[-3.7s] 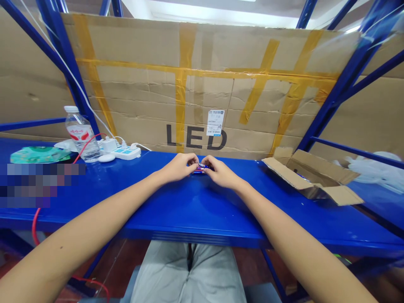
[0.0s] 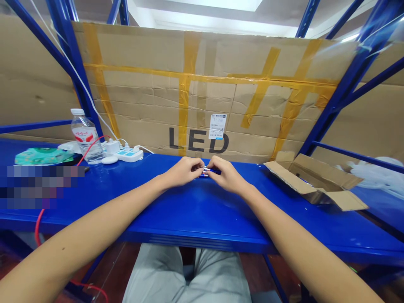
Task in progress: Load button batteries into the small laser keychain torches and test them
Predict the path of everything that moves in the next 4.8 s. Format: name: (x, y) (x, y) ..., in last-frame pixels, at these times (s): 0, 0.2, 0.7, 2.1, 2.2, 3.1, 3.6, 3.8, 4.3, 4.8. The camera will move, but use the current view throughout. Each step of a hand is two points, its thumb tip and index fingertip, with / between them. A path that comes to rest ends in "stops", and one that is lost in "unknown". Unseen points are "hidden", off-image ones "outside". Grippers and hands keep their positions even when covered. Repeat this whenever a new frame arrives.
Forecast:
blue laser keychain torch: (206, 169) (205, 169) (205, 169) (202, 165) (203, 165) (196, 164) (197, 166) (202, 170) (202, 168) (205, 169)
silver torch end cap with keychain: hidden hidden hidden (248, 191) (248, 191) (214, 175) (208, 172) (209, 176) (208, 170) (208, 170)
left hand: (203, 170)/(203, 173) (204, 171)/(203, 175) (204, 173)/(205, 174) (204, 177)/(205, 156) (205, 177)/(205, 156) (199, 156)/(200, 156) (207, 169)/(206, 171) (207, 173)/(210, 173) (204, 172)/(203, 173) (203, 174)/(204, 174)
right hand: (207, 171)/(209, 172) (206, 171)/(208, 175) (207, 171)/(207, 176) (234, 173)/(244, 178) (240, 182)/(250, 186) (215, 172)/(216, 171) (208, 169)/(209, 170) (204, 175)/(206, 177) (206, 168)/(207, 172) (210, 170)/(212, 170)

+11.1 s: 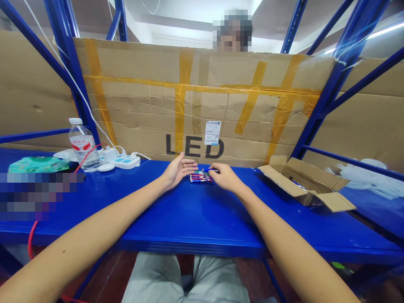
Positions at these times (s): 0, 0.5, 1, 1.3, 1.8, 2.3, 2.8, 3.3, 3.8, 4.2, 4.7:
blue laser keychain torch: (210, 169) (212, 168) (211, 170) (211, 170) (211, 168) (211, 167) (209, 171) (202, 171) (204, 172) (202, 170) (200, 166)
left hand: (183, 152)/(195, 161) (183, 152)/(195, 160) (183, 152)/(194, 161) (183, 153)/(194, 162) (184, 153)/(195, 162) (184, 153)/(195, 163) (183, 153)/(194, 161) (200, 173)/(202, 170) (201, 172)/(201, 172) (197, 171)/(199, 170) (193, 166)/(195, 166)
right hand: (210, 170)/(208, 174) (211, 170)/(210, 173) (210, 170)/(208, 175) (210, 170)/(208, 175) (210, 169)/(208, 172) (210, 166)/(208, 170) (209, 171)/(208, 175) (204, 172)/(202, 175) (203, 175)/(205, 170) (210, 172)/(208, 170) (209, 169)/(204, 166)

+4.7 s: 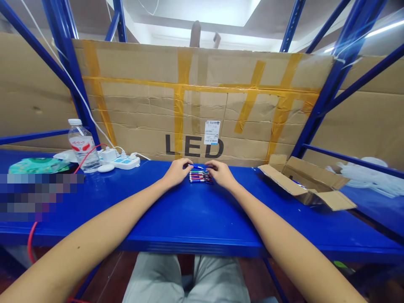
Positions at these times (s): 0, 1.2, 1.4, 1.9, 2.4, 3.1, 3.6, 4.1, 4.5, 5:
left hand: (193, 166)/(194, 166) (195, 169)/(195, 171) (194, 169)/(195, 171) (193, 167)/(194, 170) (179, 166)/(178, 165) (178, 167)/(178, 165) (179, 168)/(179, 167) (202, 182)/(200, 182) (200, 183)/(198, 182) (203, 185)/(199, 185)
right hand: (209, 169)/(203, 166) (206, 170)/(204, 172) (206, 171)/(204, 173) (206, 170)/(203, 172) (227, 172)/(223, 174) (225, 173)/(221, 175) (224, 174)/(221, 175) (220, 172)/(217, 174) (209, 183)/(207, 184) (207, 186)/(206, 187)

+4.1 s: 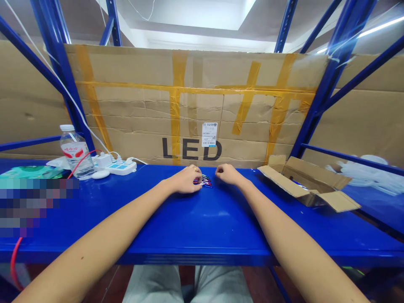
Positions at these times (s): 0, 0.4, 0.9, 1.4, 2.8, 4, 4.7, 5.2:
left hand: (200, 186)/(199, 185) (198, 187)/(197, 185) (201, 189)/(198, 189) (202, 183)/(202, 181) (205, 185)/(203, 186) (202, 185)/(204, 186) (202, 191)/(204, 193) (200, 193)/(202, 192)
right hand: (219, 175)/(216, 177) (208, 186)/(206, 187) (206, 190)/(205, 190) (209, 187)/(209, 187) (206, 187)/(212, 185) (211, 192)/(211, 192) (204, 193)/(206, 193) (204, 193)/(206, 193)

